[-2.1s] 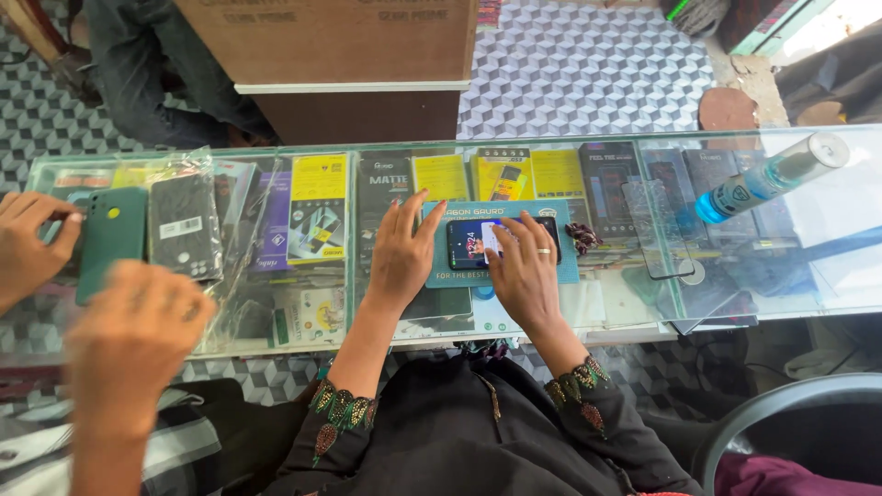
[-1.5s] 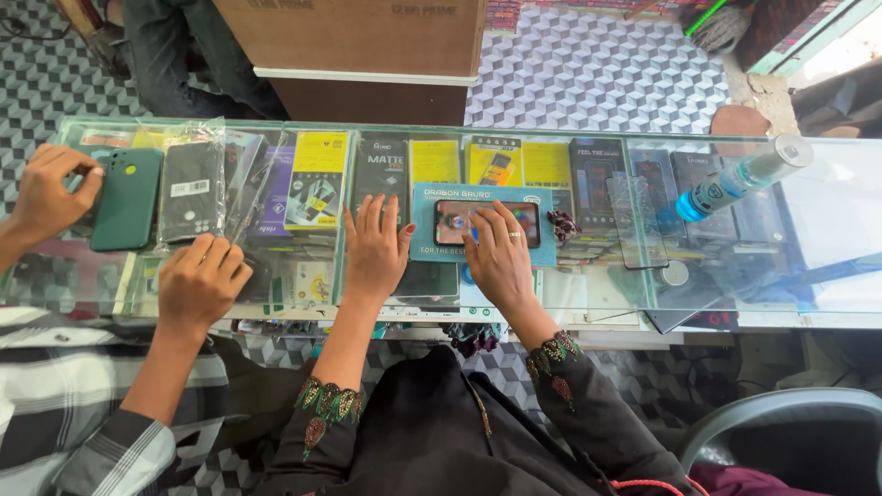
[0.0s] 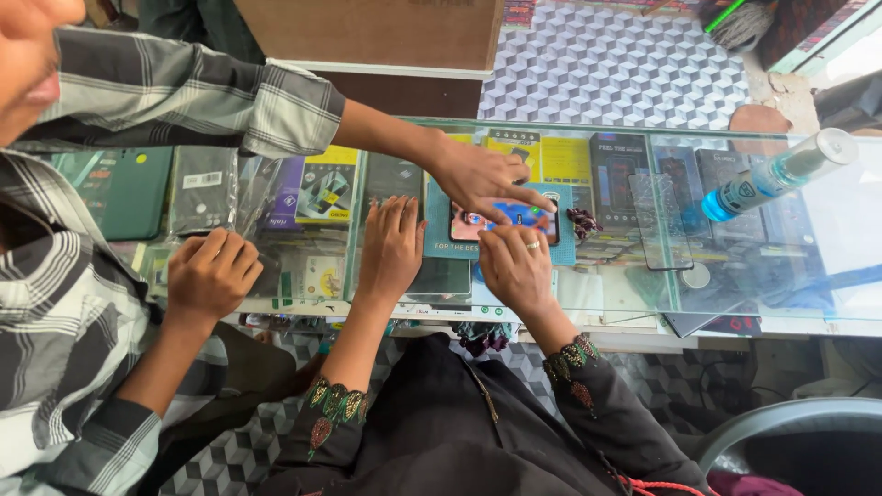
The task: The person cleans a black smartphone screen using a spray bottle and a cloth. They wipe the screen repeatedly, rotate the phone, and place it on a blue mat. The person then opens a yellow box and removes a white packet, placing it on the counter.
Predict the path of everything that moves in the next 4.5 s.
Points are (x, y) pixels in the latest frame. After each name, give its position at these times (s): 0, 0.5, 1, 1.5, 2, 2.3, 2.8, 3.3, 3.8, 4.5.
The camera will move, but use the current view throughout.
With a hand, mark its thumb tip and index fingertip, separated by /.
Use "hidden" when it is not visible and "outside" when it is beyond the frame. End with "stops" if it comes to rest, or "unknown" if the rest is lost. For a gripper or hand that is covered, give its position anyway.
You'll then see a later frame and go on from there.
yellow, white and black screen protector box: (327, 186) (327, 186) (327, 186) (327, 186) (327, 186) (327, 186) (327, 186) (327, 186) (314, 177) (220, 355)
left hand: (424, 222)/(413, 200) (421, 224)/(412, 203) (422, 226)/(411, 204) (424, 226)/(413, 205) (438, 270)/(438, 250) (429, 355)/(425, 351) (319, 255)/(292, 232) (349, 233)/(280, 214) (346, 221)/(271, 208) (228, 366)/(175, 373)
right hand: (486, 240)/(485, 228) (515, 267)/(517, 264) (544, 253)/(557, 226) (543, 253)/(553, 230) stops

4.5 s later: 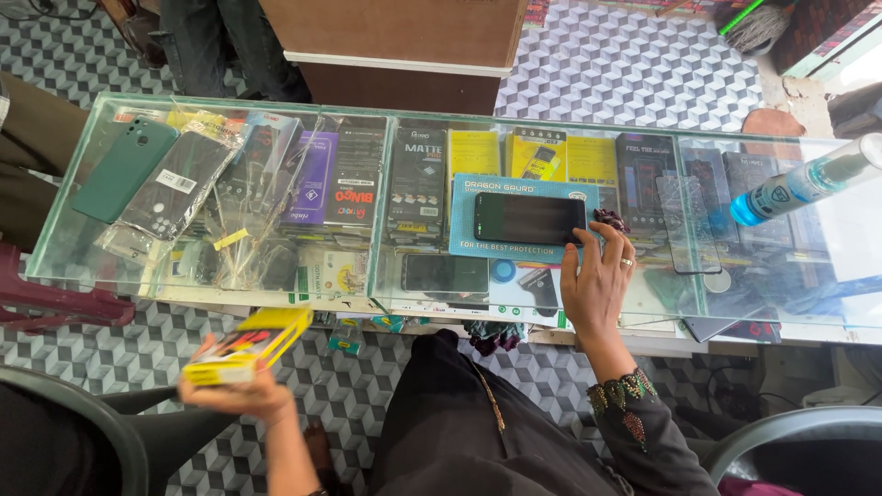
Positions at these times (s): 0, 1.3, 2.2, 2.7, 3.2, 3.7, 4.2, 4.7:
yellow, white and black screen protector box: (251, 344) (441, 241) (454, 247) (441, 246) (459, 233) (451, 227) stops
left hand: (252, 356)/(199, 363) (462, 269)/(434, 252) (476, 288)/(479, 228) (493, 291)/(483, 208) (523, 269)/(491, 203) (513, 256)/(495, 199) (511, 253)/(488, 194) (517, 256)/(499, 196)
right hand: (570, 248)/(577, 232) (494, 279)/(489, 245) (506, 257)/(505, 218) (487, 251)/(500, 200) (558, 223)/(566, 198) (539, 236)/(526, 238) (516, 239)/(516, 231) (517, 235)/(525, 228)

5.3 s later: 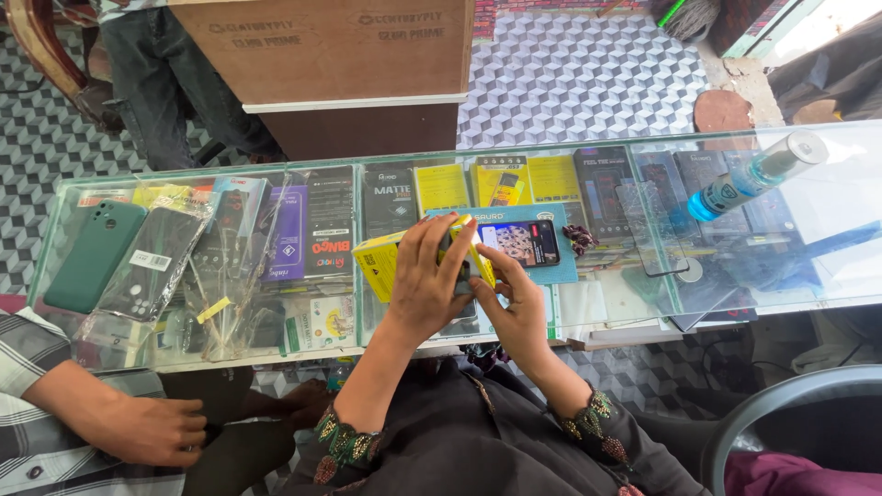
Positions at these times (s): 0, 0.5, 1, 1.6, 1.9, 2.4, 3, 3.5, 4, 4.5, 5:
yellow, white and black screen protector box: (420, 259) (584, 183) (605, 205) stops
black Bingo screen protector box: (329, 223) (329, 223) (329, 223) (329, 223) (329, 223) (329, 223) (329, 223) (325, 226) (324, 240) (321, 267) (295, 413)
left hand: (484, 277)/(471, 221) (486, 272)/(473, 232) (464, 287)/(462, 263) (455, 372)/(449, 375) (389, 363)/(386, 355) (324, 303)/(317, 278) (354, 277)/(298, 253) (348, 279)/(294, 270) (348, 283)/(291, 275) (314, 305)/(315, 306) (274, 438)/(245, 436)
right hand: (474, 282)/(480, 248) (630, 235)/(636, 238) (596, 260)/(611, 245) (546, 270)/(552, 251) (549, 271)/(558, 254) (549, 272)/(557, 259) stops

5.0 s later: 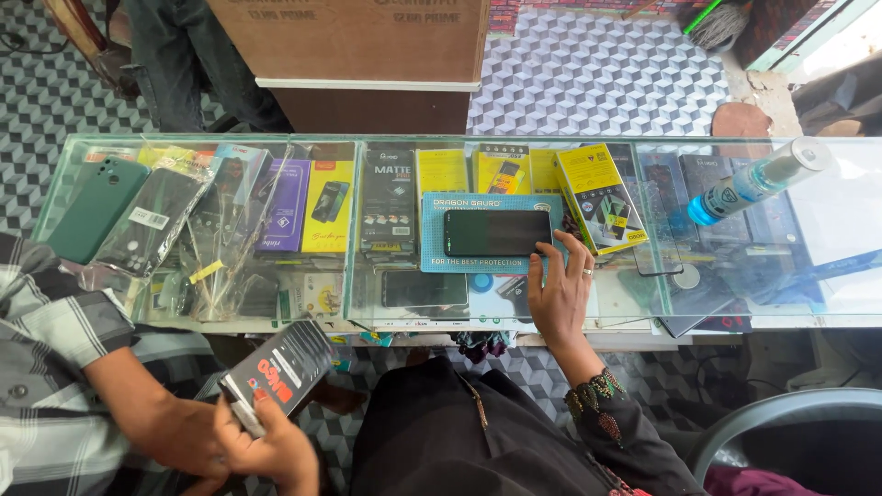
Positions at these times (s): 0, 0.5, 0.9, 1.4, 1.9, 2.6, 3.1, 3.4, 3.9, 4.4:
black Bingo screen protector box: (278, 375) (338, 278) (428, 255) (439, 247) (440, 241) (432, 251) (422, 249) (409, 268) (404, 282) (416, 307)
left hand: (257, 397)/(229, 392) (355, 285)/(310, 277) (436, 271)/(410, 218) (462, 289)/(431, 204) (469, 285)/(444, 197) (448, 307)/(441, 201) (432, 311)/(436, 204) (418, 305)/(456, 217) (261, 273)/(244, 288) (256, 270)/(240, 285)
right hand: (535, 258)/(541, 248) (535, 259)/(543, 247) (470, 282)/(474, 241) (475, 256)/(461, 242) (481, 254)/(465, 237) (468, 245)/(469, 249) (445, 252)/(447, 239) (451, 238)/(447, 229) (482, 201)/(485, 195) (519, 181)/(504, 173)

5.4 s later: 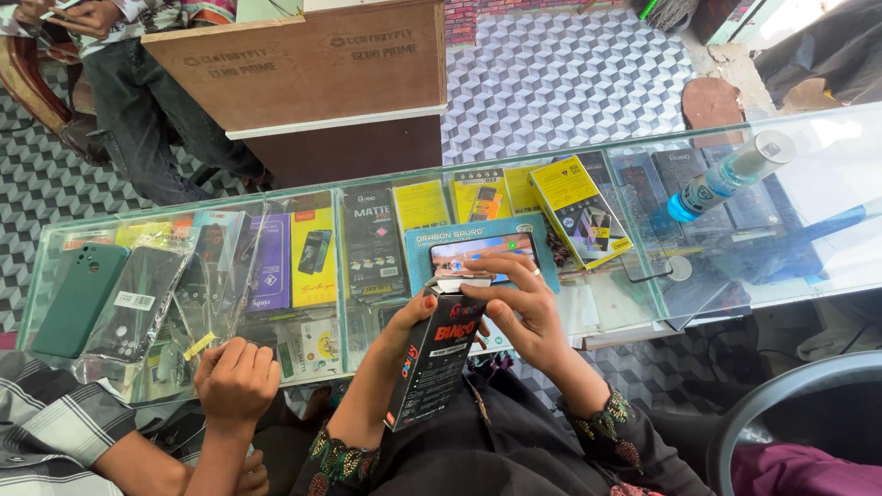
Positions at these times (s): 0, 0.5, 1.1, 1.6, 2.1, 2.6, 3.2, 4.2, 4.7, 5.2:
black Bingo screen protector box: (436, 353) (425, 342) (409, 346) (415, 347) (421, 346) (425, 337) (439, 328) (442, 353) (516, 286) (586, 210)
left hand: (257, 344)/(245, 361) (257, 352)/(245, 371) (257, 352)/(246, 375) (253, 348)/(244, 372) (251, 349)/(243, 375) (251, 348)/(243, 375) (257, 347)/(246, 374) (255, 347)/(246, 375) (369, 305)/(357, 304) (425, 275)/(421, 264)
right hand: (485, 306)/(466, 287) (555, 256)/(551, 250) (554, 262)/(552, 257) (551, 280)/(534, 270) (542, 279)/(531, 271) (545, 277)/(535, 270) (479, 270)/(473, 253) (468, 310)/(462, 291) (559, 284)/(576, 272) (624, 277)/(620, 276)

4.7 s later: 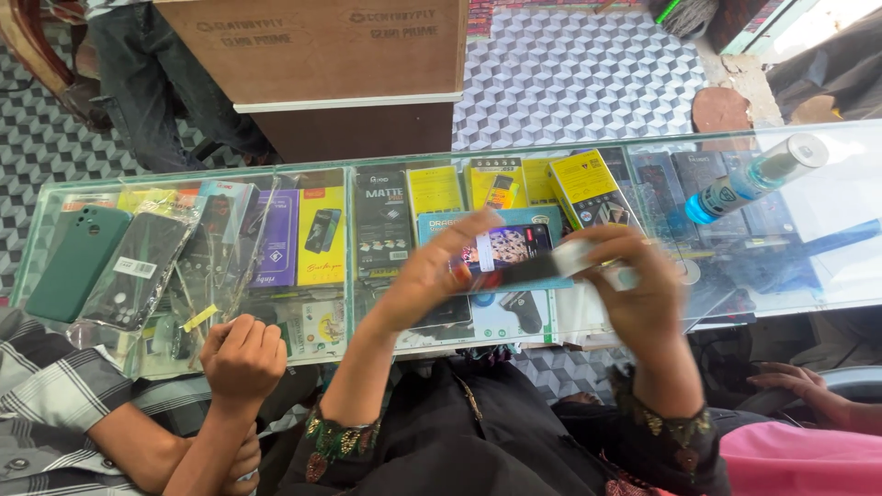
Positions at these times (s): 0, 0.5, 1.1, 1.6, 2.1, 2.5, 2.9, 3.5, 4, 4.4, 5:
black Bingo screen protector box: (531, 269) (600, 200) (611, 208) stops
plain yellow box with phone picture: (321, 230) (321, 230) (321, 230) (320, 233) (321, 231) (314, 330) (316, 451) (449, 306) (475, 317) (473, 320) (439, 300)
left hand: (378, 282)/(366, 280) (435, 256)/(431, 244) (402, 395)/(397, 386) (307, 290)/(318, 287) (311, 269)/(317, 271) (295, 373)/(288, 356) (285, 441)/(296, 416) (452, 292)/(423, 246) (525, 343)/(445, 258) (529, 341)/(447, 265) (511, 313)/(446, 260)
right hand: (573, 270)/(593, 257) (634, 270)/(631, 268) (490, 286)/(486, 279) (488, 282)/(488, 272) (488, 279)/(489, 270) (489, 277)/(489, 269) (490, 278)/(489, 270) (458, 307)/(475, 276) (462, 326)/(471, 297) (461, 326)/(461, 314) (502, 295)/(488, 279)

